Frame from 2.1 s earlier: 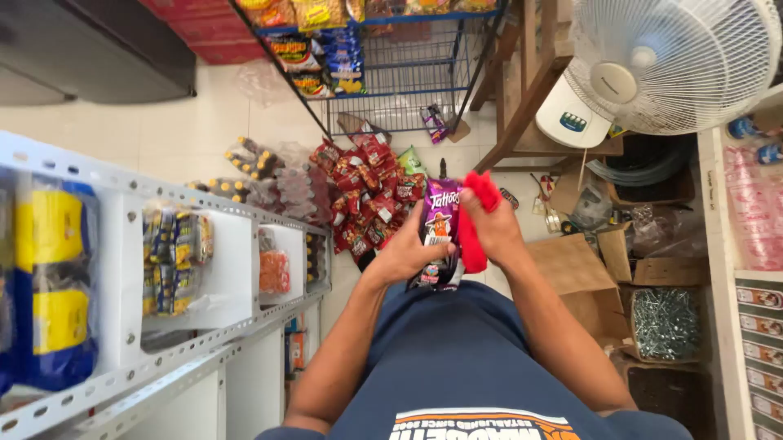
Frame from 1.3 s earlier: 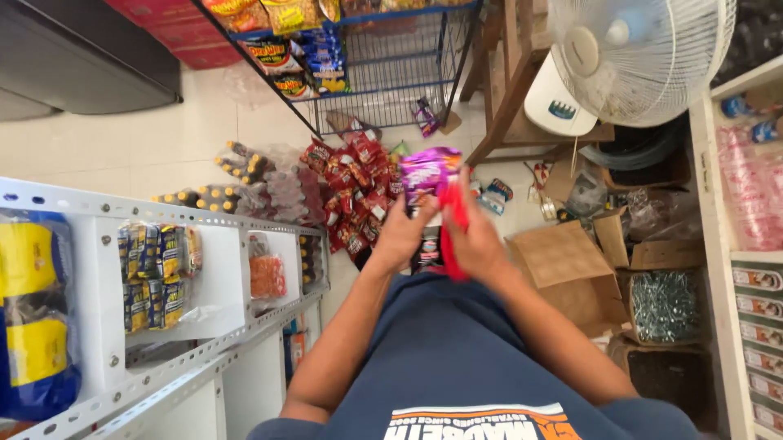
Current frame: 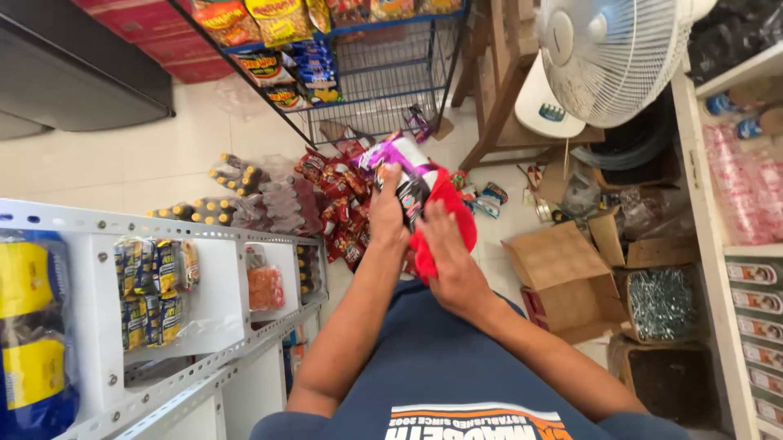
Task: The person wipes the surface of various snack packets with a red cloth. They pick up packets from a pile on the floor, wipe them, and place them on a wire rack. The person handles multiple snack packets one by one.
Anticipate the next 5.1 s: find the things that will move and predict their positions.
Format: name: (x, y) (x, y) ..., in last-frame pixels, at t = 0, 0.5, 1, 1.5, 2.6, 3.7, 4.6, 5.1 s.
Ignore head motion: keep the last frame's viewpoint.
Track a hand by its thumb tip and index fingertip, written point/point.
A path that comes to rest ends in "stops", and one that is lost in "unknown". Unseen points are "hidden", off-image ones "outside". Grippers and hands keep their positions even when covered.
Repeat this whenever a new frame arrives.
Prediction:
red cloth: (448, 222) (462, 262) (429, 253) (395, 197) (396, 165) (394, 84) (387, 77) (384, 124)
purple Tattoos snack packet: (401, 175) (385, 180) (417, 206) (383, 189) (390, 145) (367, 11) (361, 8) (364, 33)
left hand: (402, 166)/(402, 170) (380, 170)/(367, 161) (385, 172)/(383, 163) (365, 152)/(358, 160) (376, 144)/(370, 141) (347, 155)/(346, 147) (345, 157)/(345, 151) (381, 156)/(363, 137)
right hand: (421, 257)/(417, 220) (475, 226)/(487, 194) (406, 214)/(411, 212) (366, 188)/(373, 176) (384, 159)/(385, 145) (362, 42)/(365, 29) (358, 43)/(362, 26) (383, 110)/(384, 100)

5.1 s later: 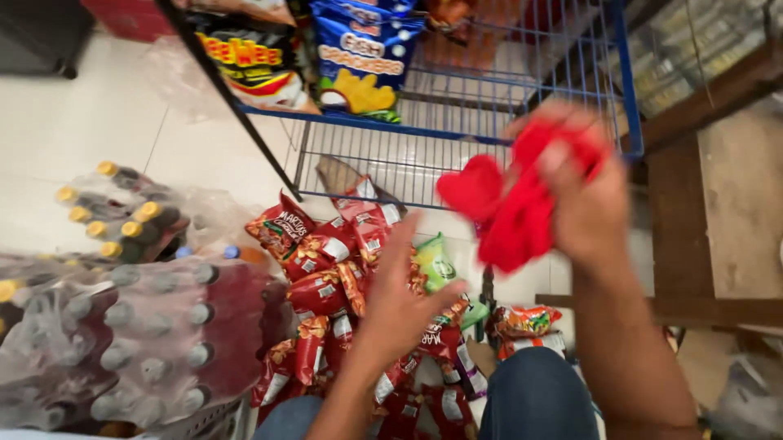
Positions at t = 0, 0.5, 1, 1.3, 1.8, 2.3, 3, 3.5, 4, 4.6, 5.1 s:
red cloth: (520, 196) (394, 261) (409, 310) (414, 343) hidden hidden hidden hidden hidden hidden hidden
purple Tattoos snack packet: (481, 191) (481, 191) (479, 244) (576, 341) hidden hidden hidden hidden hidden hidden hidden
left hand: (467, 283)/(416, 212) (405, 246)/(408, 269) (428, 308)/(414, 272) (533, 426)/(503, 320) unknown
right hand: (547, 149)/(540, 119) (499, 248)/(509, 239) (480, 253)/(475, 264) (547, 373)/(544, 374) unknown

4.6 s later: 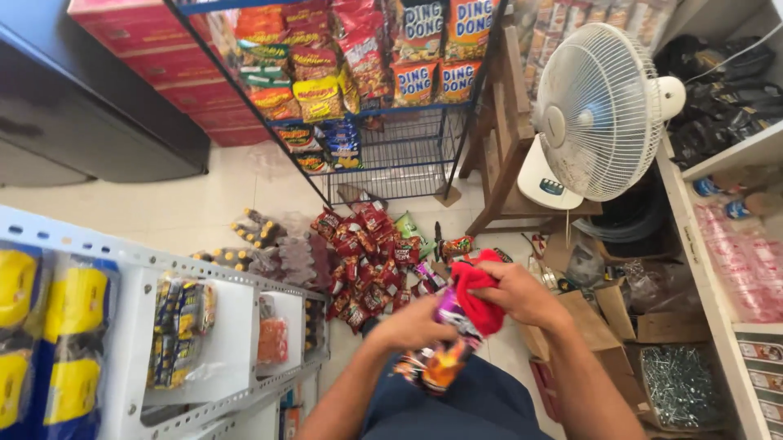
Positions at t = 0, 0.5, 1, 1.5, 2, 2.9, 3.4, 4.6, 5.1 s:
red cloth: (477, 291) (470, 303) (488, 298) (461, 257) (449, 239) (444, 248) (443, 273) (458, 264) (472, 255)
purple Tattoos snack packet: (445, 336) (443, 348) (434, 326) (437, 300) (403, 263) (438, 320) (401, 245) (449, 334) (440, 280)
left hand: (451, 337)/(457, 330) (465, 344)/(471, 329) (440, 327)/(444, 316) (462, 290)/(454, 273) (425, 275)/(417, 258) (461, 313)/(453, 276) (422, 274)/(403, 242) (469, 327)/(463, 276) (467, 326)/(454, 273)
right hand: (468, 292)/(470, 290) (460, 302)/(463, 297) (483, 298)/(484, 295) (440, 283)/(447, 249) (432, 294)/(440, 245) (440, 283)/(427, 261) (451, 313)/(449, 294) (453, 307)/(439, 288) (455, 291)/(462, 252)

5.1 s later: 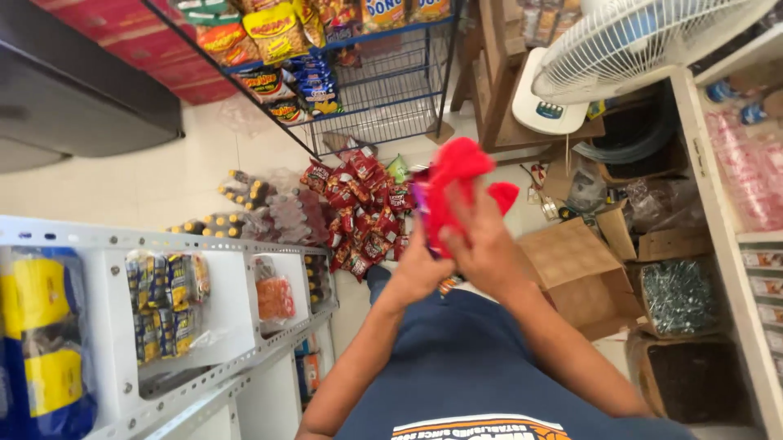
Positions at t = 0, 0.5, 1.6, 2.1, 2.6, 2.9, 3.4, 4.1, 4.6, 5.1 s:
red cloth: (458, 189) (430, 236) (457, 208) (446, 239) (460, 229) (451, 230) (452, 232) (452, 224) (452, 219) (491, 203)
purple Tattoos snack packet: (427, 220) (398, 193) (428, 223) (385, 195) (389, 201) (379, 204) (378, 203) (366, 215) (374, 213) (363, 206)
left hand: (458, 265)/(442, 212) (393, 191)/(416, 201) (445, 222)/(438, 213) (398, 187)/(388, 181) (412, 197)/(387, 183) (403, 202)/(373, 187) (398, 203)/(379, 190) (376, 210)/(356, 200) (382, 209)/(369, 193) (368, 203)/(358, 199)
right hand: (442, 230)/(447, 187) (433, 278)/(417, 254) (450, 210)/(448, 184) (458, 207)/(463, 193) (463, 200)/(457, 214) (447, 210)/(449, 224) (451, 210)/(452, 214) (464, 206)/(457, 223) (447, 212)/(451, 208) (566, 187)/(508, 171)

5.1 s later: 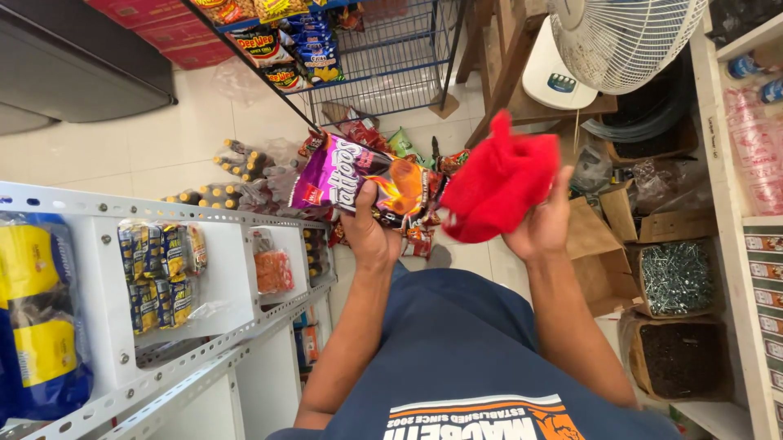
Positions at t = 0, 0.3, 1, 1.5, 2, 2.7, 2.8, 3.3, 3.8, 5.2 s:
red cloth: (499, 181) (460, 218) (453, 220) (559, 173) (462, 214) (466, 237) (470, 235) (476, 222) (491, 211) (455, 204)
purple Tattoos snack packet: (366, 183) (381, 184) (384, 185) (366, 182) (389, 190) (402, 187) (407, 188) (388, 193) (433, 184) (432, 167)
left hand: (371, 180)/(361, 175) (396, 182)/(378, 173) (428, 188)/(404, 174) (395, 178)/(372, 170) (424, 190)/(401, 181) (436, 191)/(419, 195) (436, 194)/(420, 199) (420, 195)/(394, 186) (459, 211)/(442, 192) (443, 186)/(449, 181)
right hand: (579, 164)/(518, 147) (468, 191)/(459, 203) (463, 189)/(456, 197) (493, 189)/(486, 184) (465, 204)/(457, 193) (454, 226)/(458, 206) (458, 224)/(461, 205) (463, 224)/(464, 213) (453, 216)/(451, 211) (435, 227)/(470, 166)

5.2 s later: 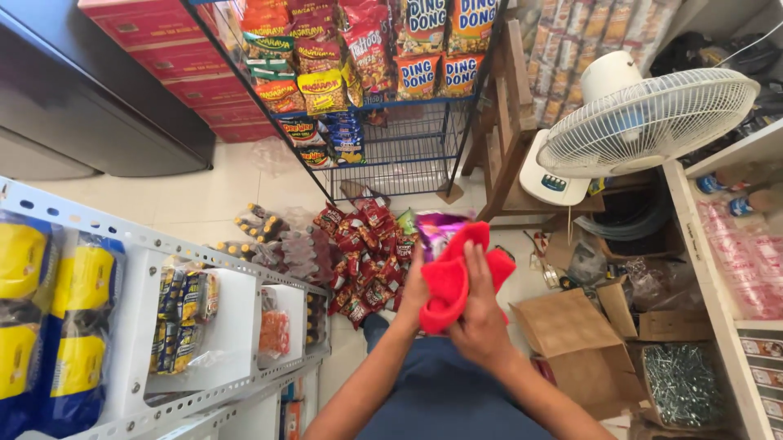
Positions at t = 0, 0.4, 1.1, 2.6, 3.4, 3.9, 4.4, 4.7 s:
red cloth: (458, 276) (440, 283) (439, 252) (465, 286) (473, 292) (512, 261) (431, 262) (447, 250)
purple Tattoos snack packet: (438, 242) (441, 229) (445, 318) (442, 332) (460, 347) (451, 280) (448, 235) (435, 291)
left hand: (447, 260)/(452, 256) (418, 305)/(435, 254) (434, 273)/(434, 254) (448, 279)/(462, 285) (488, 342)/(480, 303) (475, 324)/(460, 287) (481, 313)/(470, 284) (460, 289)/(452, 270)
right hand: (437, 296)/(472, 244) (442, 276)/(449, 241) (426, 272)/(426, 249) (455, 261)/(462, 260) (463, 273)/(469, 266) (527, 265)/(527, 249) (438, 283)/(440, 252) (455, 269)/(455, 230)

